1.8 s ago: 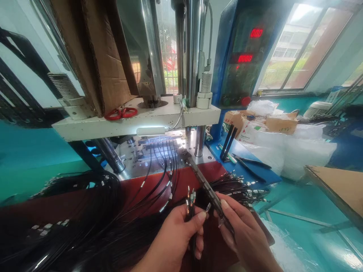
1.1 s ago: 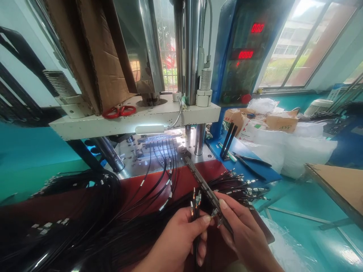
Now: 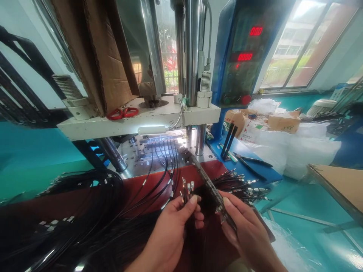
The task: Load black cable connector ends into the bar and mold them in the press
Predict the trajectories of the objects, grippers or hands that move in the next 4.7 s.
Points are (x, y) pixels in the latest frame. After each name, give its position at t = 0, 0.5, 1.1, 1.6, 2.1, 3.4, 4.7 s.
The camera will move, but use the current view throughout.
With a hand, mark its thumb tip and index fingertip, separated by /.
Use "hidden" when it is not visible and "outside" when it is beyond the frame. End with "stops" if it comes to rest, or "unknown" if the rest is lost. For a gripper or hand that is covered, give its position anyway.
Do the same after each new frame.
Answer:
slotted metal bar: (215, 194) (213, 195) (207, 193) (204, 198) (211, 196) stops
bunch of black cables with connectors: (189, 213) (189, 217) (193, 218) (192, 220) (188, 220) (195, 218) (187, 218)
left hand: (198, 199)/(201, 202) (201, 199)/(201, 201) (212, 207)/(207, 219) (211, 208)/(205, 219) (195, 208)/(195, 202) (205, 205)/(201, 206) (192, 195)/(196, 200)
right hand: (226, 201)/(218, 196) (225, 201)/(214, 196) (219, 203)/(212, 199) (215, 204)/(206, 196) (222, 201)/(213, 198) (218, 202)/(211, 198) (222, 201)/(212, 197)

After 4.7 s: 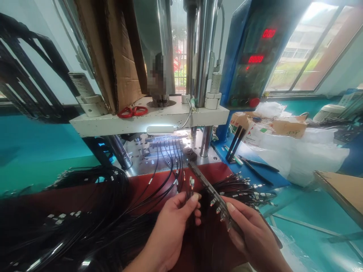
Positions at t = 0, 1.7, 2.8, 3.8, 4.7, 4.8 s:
bunch of black cables with connectors: (194, 219) (192, 220) (185, 218) (192, 217) stops
left hand: (199, 196)/(202, 201) (204, 195)/(198, 205) (189, 189)/(189, 194) (200, 192)/(196, 203) stops
right hand: (229, 204)/(218, 199) (222, 206)/(211, 197) (229, 205)/(217, 198) (226, 204)/(215, 197) (225, 205)/(213, 197) unknown

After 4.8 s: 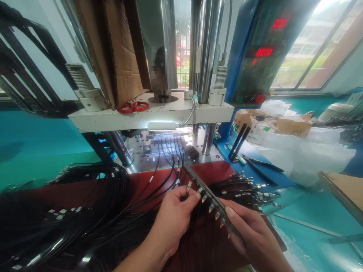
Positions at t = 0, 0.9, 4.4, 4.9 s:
slotted metal bar: (212, 199) (214, 198) (207, 184) (207, 184)
bunch of black cables with connectors: (194, 218) (191, 217) hidden (191, 206)
bunch of black cables with connectors: (167, 179) (167, 179) (171, 174) (117, 172)
left hand: (202, 191)/(198, 202) (192, 191)/(193, 192) (177, 181)/(179, 187) unknown

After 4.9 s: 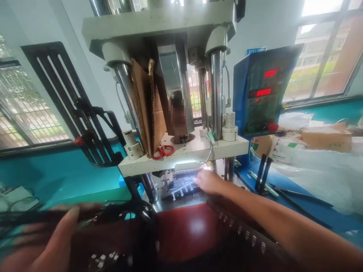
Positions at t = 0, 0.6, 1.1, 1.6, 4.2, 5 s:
bunch of black cables with connectors: (227, 253) (227, 253) (227, 253) (227, 253) (204, 221) (199, 233)
bunch of black cables with connectors: (153, 213) (105, 211) hidden hidden hidden hidden
slotted metal bar: (179, 193) (173, 206) hidden hidden (177, 200) (177, 200)
white plastic runner scrap: (184, 190) (184, 206) (286, 200) hidden hidden hidden
right hand: (195, 182)/(198, 181) (192, 209)/(189, 197) (307, 217)/(306, 214) outside (192, 177)/(192, 181) (188, 182)/(186, 185)

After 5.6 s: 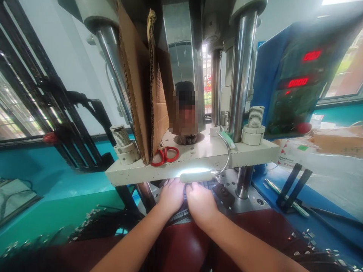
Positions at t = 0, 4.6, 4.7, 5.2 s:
bunch of black cables with connectors: (209, 253) (210, 223) stops
right hand: (191, 191)/(189, 193) (206, 176)/(209, 175) (203, 178)/(205, 177) (198, 183)/(197, 179)

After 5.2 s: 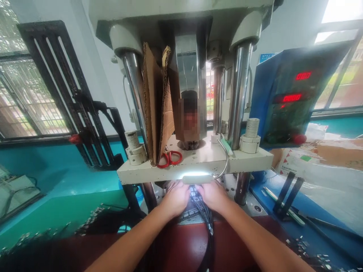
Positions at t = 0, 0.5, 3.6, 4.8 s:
bunch of black cables with connectors: (209, 230) (209, 233) (211, 238) (184, 248)
left hand: (190, 190)/(193, 188) (198, 186)/(196, 181) unknown

